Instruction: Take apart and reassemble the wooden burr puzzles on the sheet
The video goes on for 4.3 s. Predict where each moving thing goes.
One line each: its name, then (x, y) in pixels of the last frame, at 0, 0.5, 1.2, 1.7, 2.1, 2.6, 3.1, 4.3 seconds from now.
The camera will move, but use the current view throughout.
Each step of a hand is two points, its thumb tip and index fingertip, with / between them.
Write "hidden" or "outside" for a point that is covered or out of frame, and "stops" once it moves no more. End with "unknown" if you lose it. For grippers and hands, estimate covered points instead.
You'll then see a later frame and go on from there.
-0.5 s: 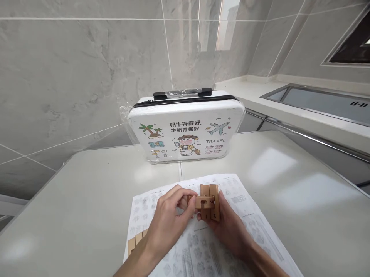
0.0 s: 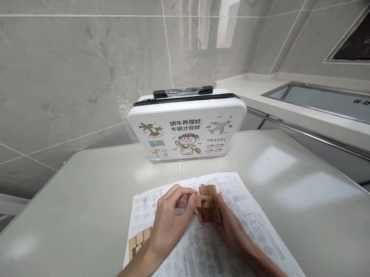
brown notched wooden slat marked 3: (203, 202) (207, 203) (205, 194) (204, 194) (205, 197) (207, 197) (206, 196) (200, 184)
brown slotted wooden slat marked 2: (215, 203) (220, 202) (218, 193) (210, 194) (201, 203) (202, 204) (200, 204) (196, 191)
brown notched wooden slat marked 1: (206, 206) (210, 197) hidden hidden hidden hidden hidden (214, 198)
left hand: (195, 195)/(199, 200) (201, 195)/(202, 205) (204, 195)/(203, 210) (202, 196)/(203, 207) (202, 200)/(203, 214) (201, 203)/(202, 218) (201, 204)/(208, 213) (198, 191)/(201, 207)
right hand: (218, 193)/(198, 193) (222, 189)/(205, 183) (220, 191)/(211, 178) (213, 196)/(205, 193) (207, 205)/(197, 192) (207, 205)/(196, 197) (208, 204)/(197, 198) (218, 197)/(211, 209)

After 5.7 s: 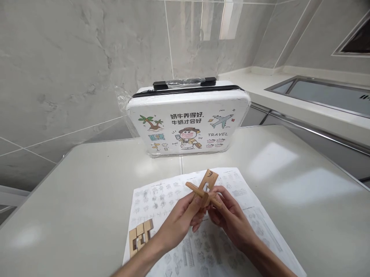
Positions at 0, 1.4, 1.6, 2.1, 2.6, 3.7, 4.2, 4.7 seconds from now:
brown notched wooden slat marked 3: (206, 185) (212, 204) (212, 198) (225, 175) (229, 176) (233, 176) stops
brown slotted wooden slat marked 2: (197, 190) (215, 203) (214, 196) (225, 175) (230, 176) stops
brown notched wooden slat marked 1: (209, 200) (207, 205) (206, 196) (226, 175) (230, 176) stops
pale chunky wooden burr puzzle: (141, 237) (141, 237) (141, 237) (141, 237) (141, 237) (143, 244) (159, 231) (189, 218)
left hand: (203, 195)/(212, 208) (218, 217)/(220, 240) (217, 209)/(225, 228) (229, 239)/(230, 244) (232, 259)/(235, 259) (150, 259)/(143, 223) (168, 240)/(160, 213) (196, 233)/(193, 200)

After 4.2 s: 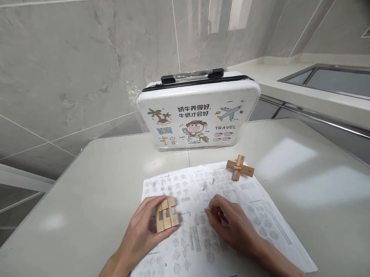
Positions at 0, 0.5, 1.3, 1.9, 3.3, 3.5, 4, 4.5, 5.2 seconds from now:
pale chunky wooden burr puzzle: (166, 215) (195, 205) (192, 202) (193, 209) (189, 205) (189, 205) (194, 212) (197, 219) (196, 218)
left hand: (175, 225)/(168, 199) (202, 221)/(199, 189) (192, 219)/(189, 190) (200, 240)/(196, 201) (194, 223)/(186, 193) (194, 225)/(187, 193) (199, 238)/(194, 199) (203, 246)/(202, 205) (204, 246)/(201, 204)
right hand: (209, 210)/(214, 218) (210, 209)/(210, 212) (210, 206)/(200, 199) (207, 212)/(200, 205) (207, 227)/(198, 199) (209, 231)/(197, 202) (209, 235)/(194, 207) (205, 234)/(195, 211) (203, 213)/(210, 228)

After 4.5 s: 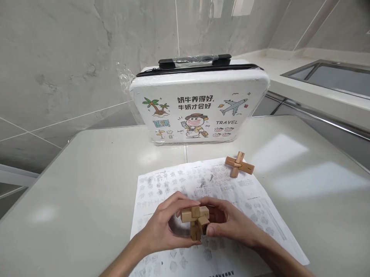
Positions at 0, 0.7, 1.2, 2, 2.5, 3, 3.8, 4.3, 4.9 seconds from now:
pale chunky wooden burr puzzle: (195, 219) (194, 218) (199, 197) (221, 171) (219, 168) stops
left hand: (200, 246)/(200, 205) (201, 246)/(200, 203) (196, 222)/(191, 185) (193, 207)/(194, 200) (195, 210)/(193, 218) stops
right hand: (204, 235)/(192, 210) (201, 212)/(208, 227) (207, 195)/(207, 219) (221, 176)/(217, 182) (203, 199)/(206, 208) stops

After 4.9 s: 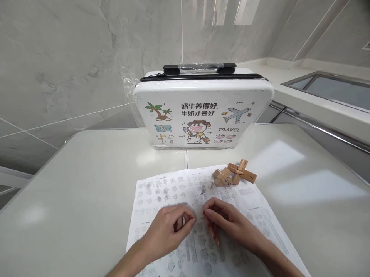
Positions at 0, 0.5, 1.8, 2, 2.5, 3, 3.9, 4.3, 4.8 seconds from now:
brown notched wooden slat marked 3: (242, 172) (242, 172) (242, 172) (242, 172) (247, 171) (214, 200) (190, 223) (190, 226) (189, 220)
brown slotted wooden slat marked 2: (240, 172) (240, 172) (240, 172) (240, 172) (247, 172) (214, 201) (195, 224) (197, 227) (194, 221)
brown notched wooden slat marked 1: (240, 172) (240, 172) (240, 172) (240, 172) (249, 173) (217, 204) (198, 229) (199, 231) (195, 226)
left hand: (194, 219)/(193, 228) (194, 219)/(193, 228) (194, 220)/(195, 228) (194, 220)/(194, 228) (194, 220)/(194, 229) (196, 223)/(192, 211) (200, 249)/(197, 202) (206, 260)/(198, 202) (200, 258)/(188, 191)
right hand: (204, 209)/(206, 219) (204, 209)/(206, 220) (255, 176)/(253, 197) (254, 177)/(254, 184) (250, 180)/(264, 186) (212, 217)/(222, 238) (204, 215)/(206, 227) (202, 222)/(205, 232) (203, 223)/(210, 233)

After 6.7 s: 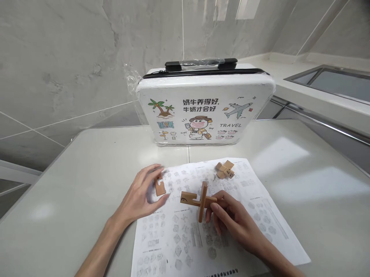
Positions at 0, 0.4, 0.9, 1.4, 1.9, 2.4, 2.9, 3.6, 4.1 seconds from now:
brown notched wooden slat marked 3: (197, 202) (192, 211) (196, 223) (193, 217) (194, 213) (183, 216) (187, 218) stops
brown slotted wooden slat marked 2: (203, 202) (198, 213) (202, 229) (212, 227) (214, 224) (210, 205) (201, 210) (200, 218) (197, 217)
left hand: (165, 193)/(166, 172) (186, 203)/(184, 212) (190, 211)/(187, 221) (187, 206)/(187, 217) (186, 202)/(187, 213) (186, 199)/(178, 213) (191, 200)/(188, 201) (190, 201)/(190, 199) (173, 188)/(173, 178)
right hand: (211, 203)/(210, 212) (207, 216)/(209, 220) (216, 242)/(201, 214) (214, 225)/(210, 217) (214, 217)/(210, 213) (211, 202)/(206, 198) (204, 211)/(200, 203) (203, 214)/(197, 205) (195, 231)/(193, 216)

